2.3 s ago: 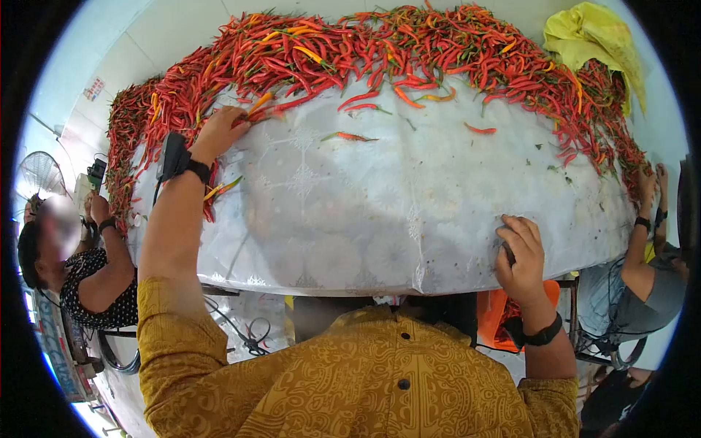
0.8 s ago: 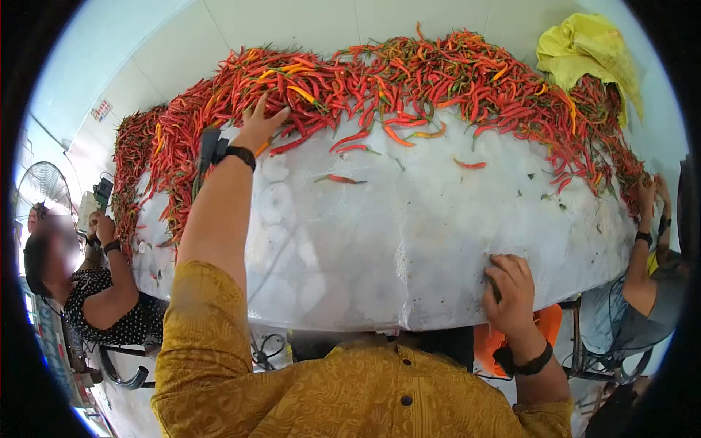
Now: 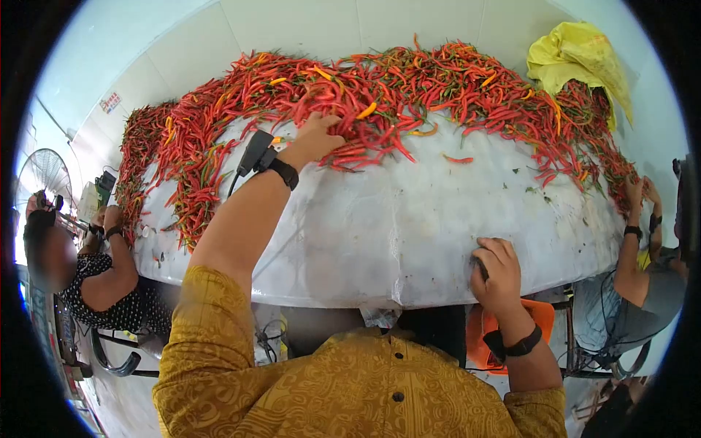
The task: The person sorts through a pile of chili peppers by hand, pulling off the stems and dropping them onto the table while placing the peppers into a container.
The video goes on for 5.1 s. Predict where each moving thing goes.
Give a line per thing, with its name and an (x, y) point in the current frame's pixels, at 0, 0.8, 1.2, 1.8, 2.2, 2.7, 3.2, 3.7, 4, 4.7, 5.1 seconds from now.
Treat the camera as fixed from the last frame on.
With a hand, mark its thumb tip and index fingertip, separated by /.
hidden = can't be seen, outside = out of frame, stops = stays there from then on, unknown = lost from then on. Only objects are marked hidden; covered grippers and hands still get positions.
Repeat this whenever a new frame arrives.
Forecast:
loose batch of red chili peppers: (342, 118) (420, 188) (406, 188) (416, 186) (410, 184) (380, 186) (398, 181) (405, 184) (410, 188) stops
left hand: (342, 142)/(338, 119) (420, 200)/(425, 168) (376, 200)/(380, 165) (397, 200)/(394, 179) (401, 211)/(402, 190) (367, 182)/(352, 155) (376, 183)/(367, 151) (379, 191)/(369, 158) (381, 216)/(382, 184) (376, 210)/(381, 199) (376, 183)/(376, 173)
right hand: (481, 267)/(480, 255) (484, 267)/(484, 256) (481, 253)/(479, 237) (438, 151)/(437, 137) (405, 152)/(401, 142) (344, 126)/(344, 102) (390, 160)/(380, 131) (437, 192)/(431, 158) (451, 208)/(445, 173) (497, 231)/(492, 206) (494, 224)/(491, 213)

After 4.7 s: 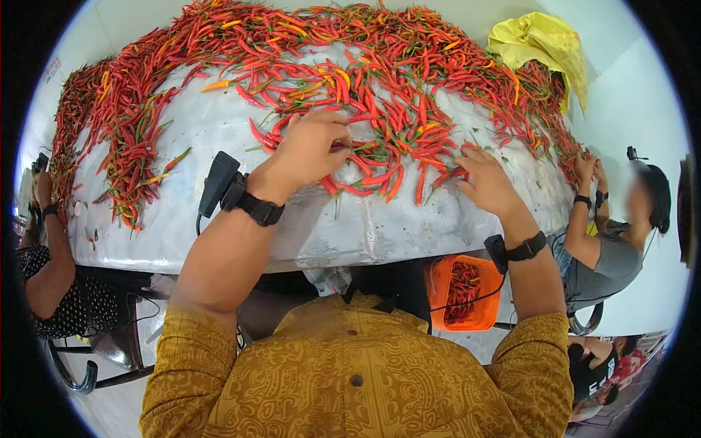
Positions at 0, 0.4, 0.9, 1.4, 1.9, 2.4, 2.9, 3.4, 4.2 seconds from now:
large handful of red chili peppers: hidden (451, 175) (438, 177) (434, 168) (433, 154) (446, 127) (431, 104) (405, 91) (416, 88)
left hand: (341, 155)/(347, 143) (345, 124)/(344, 115) (350, 124)/(345, 127) (336, 114)/(339, 107) stops
right hand: (463, 184)/(458, 159) (465, 174)/(463, 163) (445, 192)/(435, 181) (431, 179)/(429, 169) (433, 157)/(431, 149) (443, 135)/(447, 128) (422, 110)/(435, 105) (399, 105)/(406, 94) (411, 102)/(411, 100)

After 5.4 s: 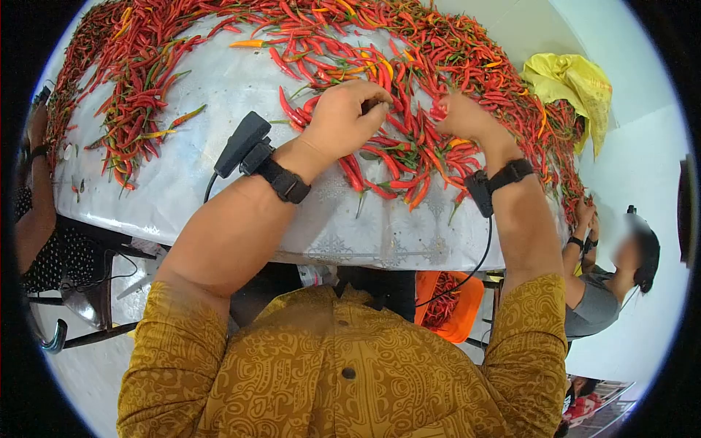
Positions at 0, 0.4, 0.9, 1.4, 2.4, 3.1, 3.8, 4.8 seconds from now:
large handful of red chili peppers: (440, 109) (449, 103) (459, 105) (460, 134) (500, 145) (510, 209) stops
small bunch of red chili peppers: hidden hidden hidden hidden hidden (444, 168) (445, 158) (435, 137)
left hand: (383, 107)/(386, 99) (384, 107)/(385, 100) (383, 108)/(385, 100) (381, 107)/(384, 100) (385, 121)/(389, 111) (441, 173)/(448, 164) (443, 154)/(444, 148) (427, 142)/(427, 130)
right hand: (442, 128)/(443, 117) (445, 120)/(447, 107) (456, 122)/(452, 108) (461, 146)/(461, 135) (487, 151)/(491, 142) (521, 198)/(517, 194) stops

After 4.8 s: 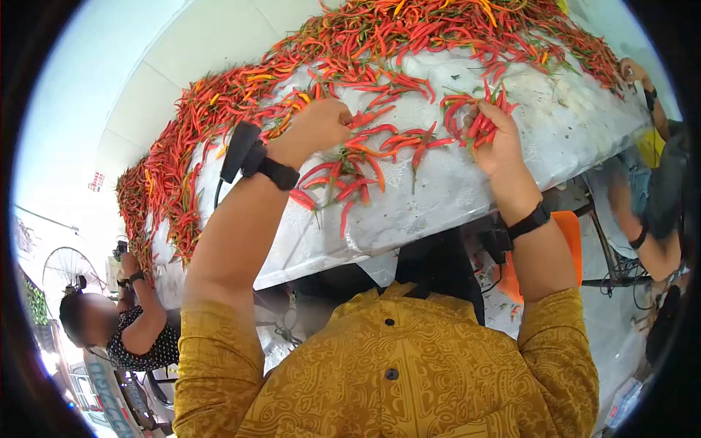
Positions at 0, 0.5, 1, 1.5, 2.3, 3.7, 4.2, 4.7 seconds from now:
large handful of red chili peppers: (485, 123) (492, 70) (503, 74) (502, 73) (500, 76) (282, 135) (259, 154) (257, 157)
small bunch of red chili peppers: (356, 120) (386, 123) (385, 80) (402, 85) (363, 100) (271, 144) hidden hidden
left hand: (348, 132)/(348, 121) (380, 134)/(386, 119) (387, 84)/(386, 78) (392, 86)/(396, 77) (355, 104)/(356, 94) (266, 142)/(284, 128) (262, 145)/(265, 134) (260, 146)/(256, 139)
right hand: (482, 104)/(477, 103) (495, 48)/(492, 47) (509, 57)/(506, 58) (508, 55)/(504, 55) (506, 56)/(501, 54) (270, 142)/(276, 127) (243, 147)/(259, 117) (394, 78)/(398, 60)

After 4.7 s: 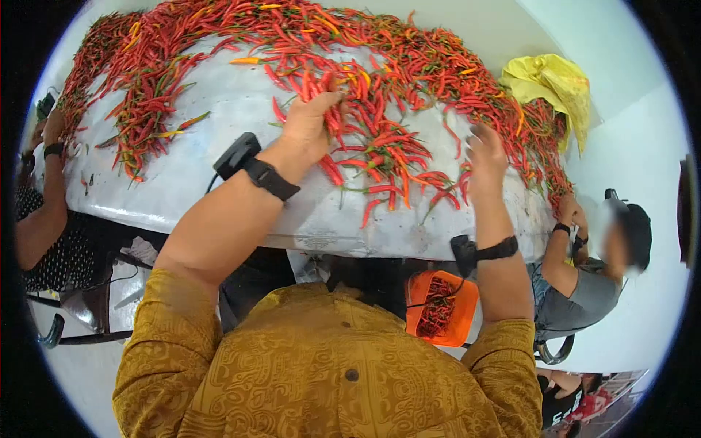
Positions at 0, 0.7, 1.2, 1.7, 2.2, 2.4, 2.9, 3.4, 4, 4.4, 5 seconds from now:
large handful of red chili peppers: (324, 101) (247, 86) (265, 89) stops
handful of red and orange chili peppers: hidden hidden (466, 172) (481, 165) (480, 183) (477, 181) (456, 188) (460, 191) (413, 189) (420, 197) (431, 182)
left hand: (342, 94)/(337, 84) (252, 73)/(249, 68) (281, 82)/(278, 76) (283, 82)/(281, 77) stops
right hand: (474, 137)/(478, 125) (472, 178)/(479, 167) (470, 180)/(463, 170) (481, 174)/(482, 164) (480, 192)/(482, 187) (473, 196)/(475, 189) (452, 192)/(449, 179) (455, 202)/(459, 194) (417, 191)/(408, 178) (418, 192)/(408, 182) (429, 186)/(424, 171)

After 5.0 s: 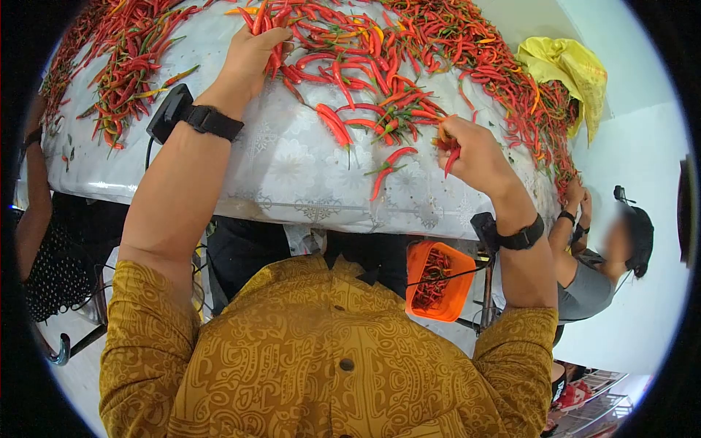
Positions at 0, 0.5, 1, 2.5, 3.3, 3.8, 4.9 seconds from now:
handful of red and orange chili peppers: (449, 152) (414, 161) (385, 117) (370, 110) (400, 64) (449, 64) (454, 92)
right hand: (446, 155)/(442, 139) (419, 161)/(412, 147) (391, 123)/(385, 108) (378, 116)/(371, 102) (394, 66)/(398, 59) (436, 51)/(434, 50) (444, 102)/(452, 100)

